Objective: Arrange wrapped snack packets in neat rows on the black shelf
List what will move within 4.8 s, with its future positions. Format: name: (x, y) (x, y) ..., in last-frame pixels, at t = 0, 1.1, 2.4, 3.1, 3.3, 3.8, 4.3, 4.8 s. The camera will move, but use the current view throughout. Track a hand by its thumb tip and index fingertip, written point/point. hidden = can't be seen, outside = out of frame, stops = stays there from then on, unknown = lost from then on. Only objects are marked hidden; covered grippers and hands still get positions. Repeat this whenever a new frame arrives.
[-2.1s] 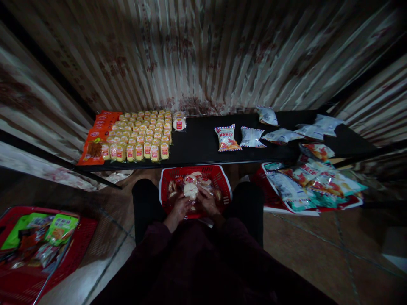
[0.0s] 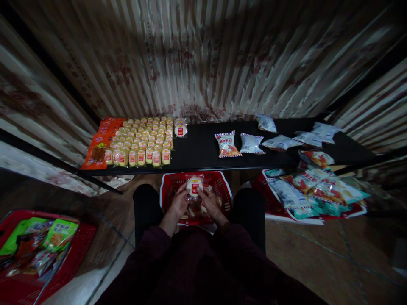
round white cake packet with red label: (195, 186) (191, 170) (188, 158) (187, 151) (186, 149) (185, 146) (184, 142) (183, 139)
left hand: (191, 190)/(189, 183) (187, 173)/(183, 173) (186, 163)/(182, 159) (184, 160)/(184, 154) (182, 159)/(183, 152) (182, 156)/(183, 149) (182, 154)/(184, 146) (182, 153)/(184, 144)
right hand: (197, 188)/(195, 186) (196, 173)/(196, 170) (193, 161)/(196, 157) (191, 155)/(193, 151) (191, 154)/(192, 149) (190, 151)/(191, 146) (189, 148)/(189, 143) (188, 144)/(188, 139)

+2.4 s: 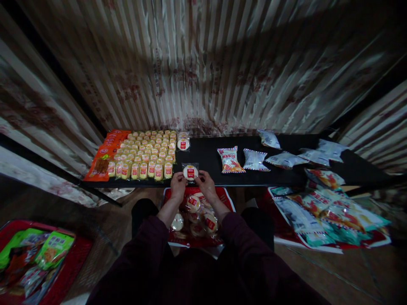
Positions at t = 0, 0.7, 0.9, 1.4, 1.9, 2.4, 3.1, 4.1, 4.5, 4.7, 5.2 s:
round white cake packet with red label: (190, 173) (189, 165) (188, 163) (187, 160) (186, 156) (185, 152) (183, 150) stops
left hand: (187, 178)/(184, 174) (186, 174)/(185, 168) (184, 173)/(185, 166) (183, 170)/(185, 163) (184, 168)/(186, 160) (184, 167)/(186, 158) (185, 166)/(186, 157) (186, 163)/(187, 155) stops
right hand: (195, 176)/(197, 172) (193, 170)/(195, 166) (192, 168)/(194, 164) (192, 165)/(193, 160) (191, 162)/(191, 157) (190, 158)/(190, 153) (189, 156)/(189, 151) stops

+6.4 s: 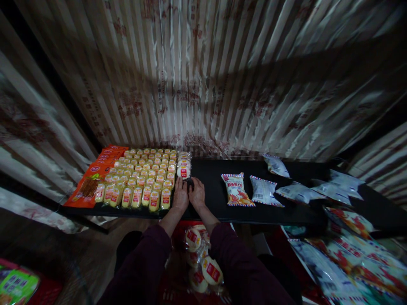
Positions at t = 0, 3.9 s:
round white cake packet with red label: (212, 271) (197, 247)
left hand: (185, 188)/(187, 183) (194, 235)/(195, 230)
right hand: (192, 186)/(191, 178) (205, 246)/(205, 239)

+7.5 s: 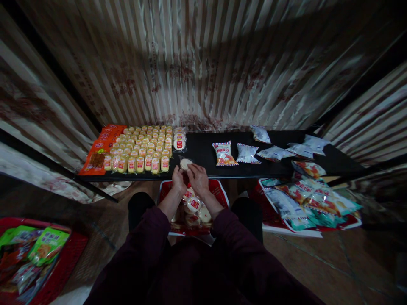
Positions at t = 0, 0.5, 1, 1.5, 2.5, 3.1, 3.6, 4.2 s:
round white cake packet with red label: (186, 164) (187, 161) (189, 159) (186, 158) (184, 154) (183, 151) (182, 148) (181, 148)
left hand: (179, 164)/(186, 165) (181, 166)/(186, 164) (185, 168)/(185, 162) (184, 165)/(182, 160) (183, 162)/(181, 155) (182, 159)/(181, 151) (182, 156)/(181, 150) (183, 155)/(180, 150)
right hand: (189, 170)/(187, 165) (189, 167)/(188, 161) (192, 163)/(194, 159) (190, 162)/(190, 161) (188, 160)/(189, 155) (187, 157)/(188, 152) stops

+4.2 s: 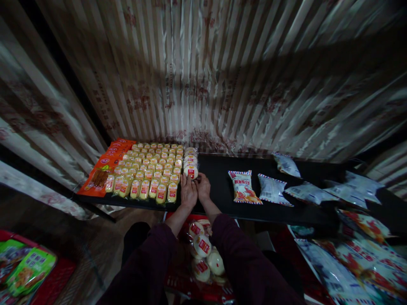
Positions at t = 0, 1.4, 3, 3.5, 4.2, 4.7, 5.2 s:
round white cake packet with red label: (203, 246) (203, 246) hidden (197, 238) (198, 234) (196, 225) (195, 208)

